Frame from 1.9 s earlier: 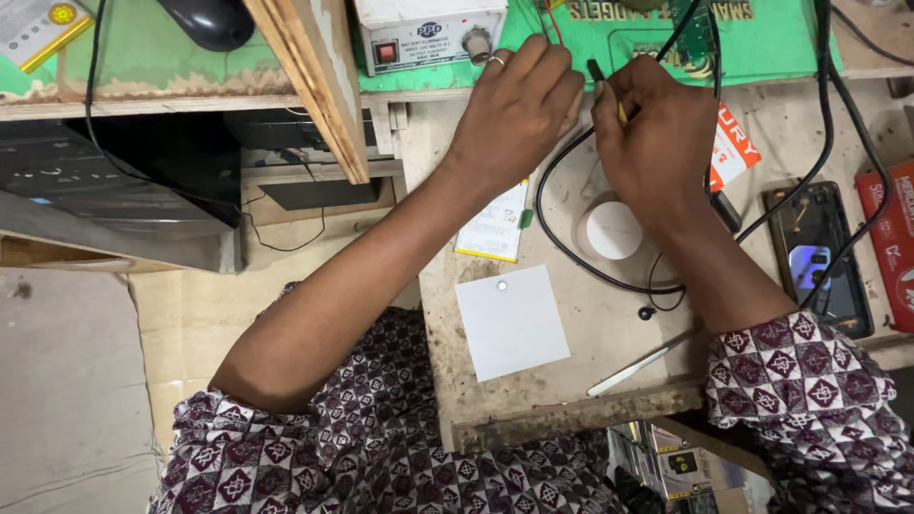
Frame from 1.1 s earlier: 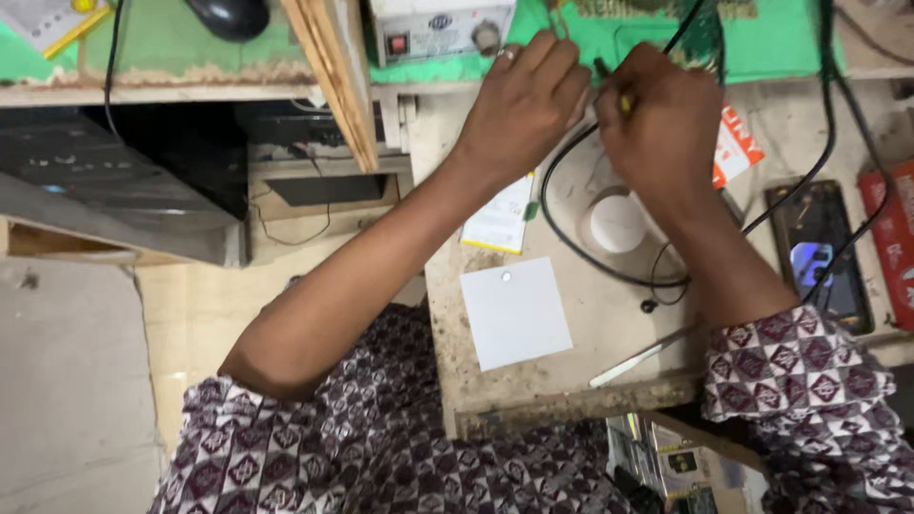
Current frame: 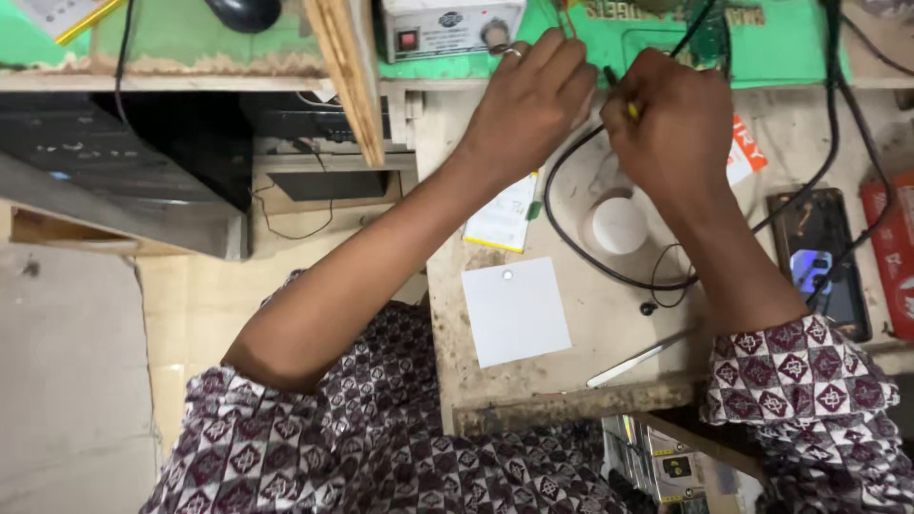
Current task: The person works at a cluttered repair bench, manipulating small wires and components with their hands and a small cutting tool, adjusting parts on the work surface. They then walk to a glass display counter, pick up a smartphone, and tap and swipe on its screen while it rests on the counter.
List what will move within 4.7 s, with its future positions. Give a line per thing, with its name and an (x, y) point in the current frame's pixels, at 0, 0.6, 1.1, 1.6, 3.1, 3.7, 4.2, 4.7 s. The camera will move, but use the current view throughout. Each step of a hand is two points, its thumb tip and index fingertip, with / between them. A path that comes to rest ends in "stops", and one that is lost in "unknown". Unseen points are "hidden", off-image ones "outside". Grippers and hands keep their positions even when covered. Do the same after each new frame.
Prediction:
yellow-handled cutter blade: (630, 107) (627, 114) (625, 115) (682, 93) (655, 106) (677, 102) (637, 118) (611, 107)
left hand: (583, 95)/(578, 86) (584, 92)/(578, 83) (584, 89)/(583, 76) (587, 88)/(584, 75) (591, 96)/(598, 79) (591, 93)/(602, 72) (593, 95)/(591, 84) (592, 93)/(588, 83)
right hand: (620, 100)/(629, 104) (612, 99)/(629, 102) (613, 99)/(624, 109) (648, 76)/(669, 64) (621, 95)/(624, 93) (637, 77)/(629, 69) (647, 77)/(649, 75) (611, 99)/(614, 101)

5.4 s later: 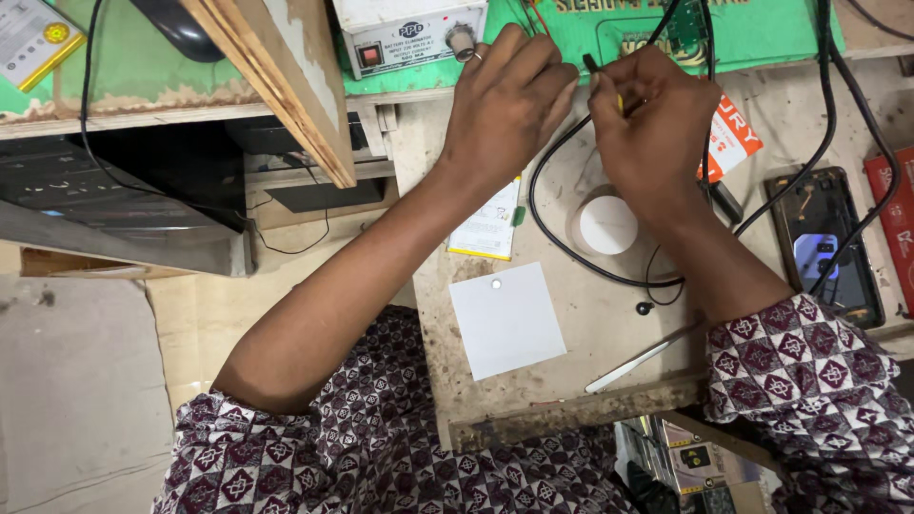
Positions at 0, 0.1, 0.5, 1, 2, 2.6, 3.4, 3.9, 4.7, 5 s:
yellow-handled cutter blade: (615, 100) (615, 99) (608, 100) (604, 102) (603, 98) (605, 101) (605, 159) stops
left hand: (573, 86)/(567, 78) (570, 87)/(567, 79) (572, 88)/(565, 78) (570, 91)/(565, 81) (569, 90)/(567, 74) (567, 89)/(566, 72) (562, 81)/(568, 66) stops
right hand: (599, 77)/(610, 85) (598, 76)/(608, 84) (591, 82)/(601, 93) (587, 85)/(598, 91) (585, 85)/(596, 89) (587, 88)/(599, 86) (590, 89)/(597, 61) (590, 62)/(589, 73) (585, 89)/(608, 58) (589, 67)/(599, 78)

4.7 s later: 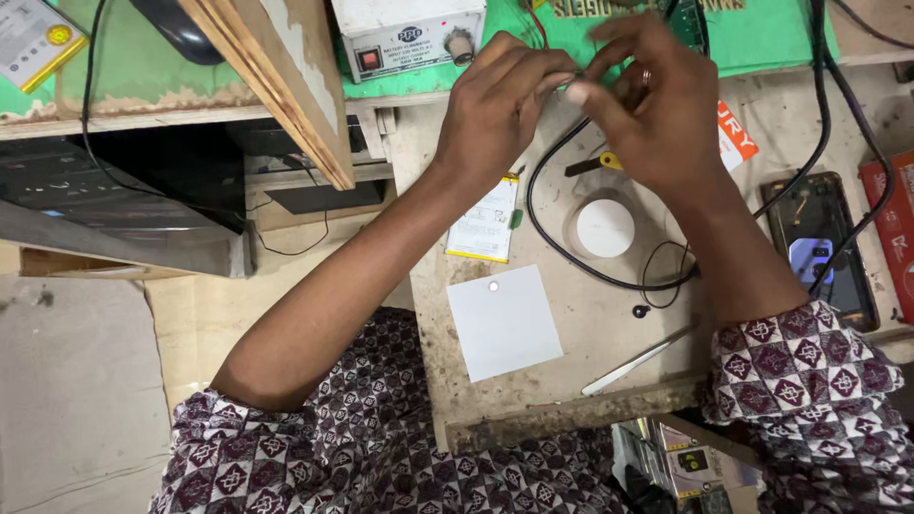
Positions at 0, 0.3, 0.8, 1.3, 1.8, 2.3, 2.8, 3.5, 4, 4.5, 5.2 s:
yellow-handled cutter blade: (603, 161) (603, 161) (603, 161) (603, 161) (603, 161) (603, 161) (603, 161) (603, 161) (603, 161) (601, 160) (648, 130)
thin power supply lead wires: (541, 31) (542, 35) (542, 32) (544, 35) (539, 22) (556, 41) (583, 80) (584, 73) (585, 69) (509, 10) (509, 11)
left hand: (556, 81)/(561, 66) (558, 81)/(563, 64) (562, 79)/(564, 65) (562, 82)/(565, 67) (554, 73)/(558, 37) (542, 86)/(565, 52) (580, 87)/(574, 70) (573, 79)/(570, 66) (576, 78)/(570, 65) (570, 80)/(563, 72) (566, 75)/(562, 63)
right hand: (583, 94)/(605, 63) (587, 72)/(597, 83) (608, 75)/(613, 53) (598, 75)/(595, 89) (560, 116)/(588, 87) (596, 77)/(593, 72) (589, 83)/(600, 72) (599, 70)/(609, 78) (604, 76)/(605, 70) (601, 179)/(596, 151) (631, 93)/(636, 93)

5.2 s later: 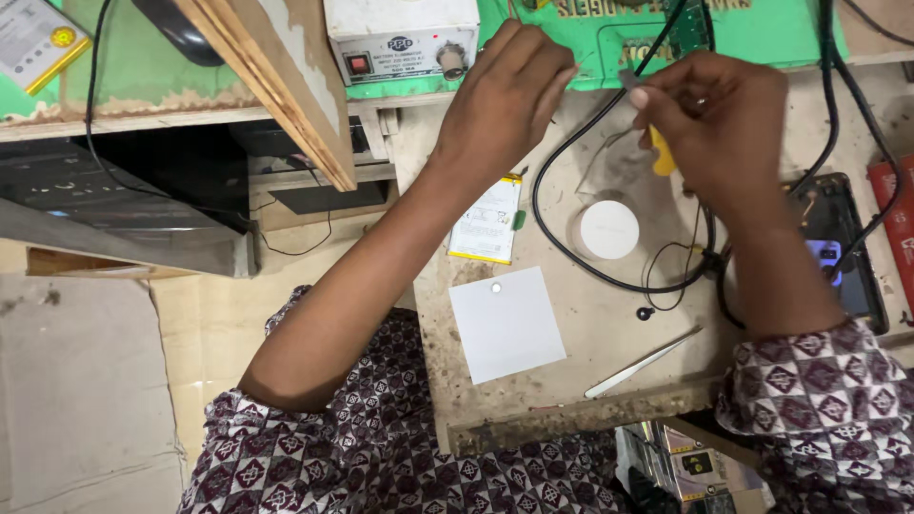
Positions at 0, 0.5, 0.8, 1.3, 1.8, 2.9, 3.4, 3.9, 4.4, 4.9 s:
yellow-handled cutter blade: (653, 131) (640, 91) (666, 77) (621, 102) (611, 96) (612, 98) (643, 92) (626, 78) (608, 94) (617, 105)
right hand: (636, 93)/(641, 93) (626, 72)/(626, 79) (649, 51)/(651, 57) (602, 77)/(608, 85) (605, 70)/(610, 87) (601, 74)/(609, 85) (624, 62)/(626, 75) (614, 57)/(620, 74) (599, 76)/(613, 88) (596, 77)/(610, 83)

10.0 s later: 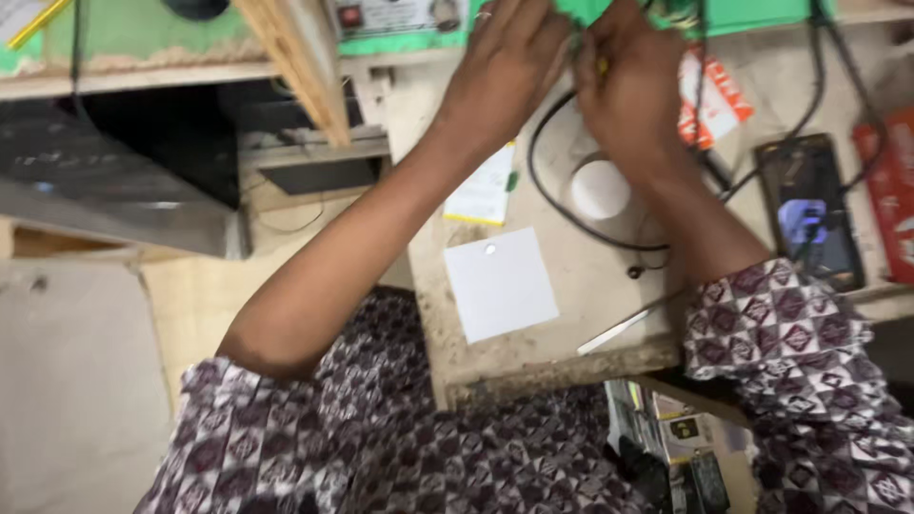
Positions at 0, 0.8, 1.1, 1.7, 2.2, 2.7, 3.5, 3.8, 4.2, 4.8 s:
yellow-handled cutter blade: (600, 64) (600, 71) (606, 50) (601, 131) stops
thin power supply lead wires: hidden hidden hidden outside (578, 39) (581, 40) (581, 34) (581, 34) (579, 35) (579, 41)
right hand: (588, 36)/(596, 39) (585, 39)/(602, 50) (598, 19)/(603, 24) (607, 62)/(605, 54) (600, 48)/(604, 41) (599, 48)/(609, 45) (595, 38)/(602, 43) (591, 33)/(597, 33) (603, 32)/(599, 46) (614, 51)/(616, 26)

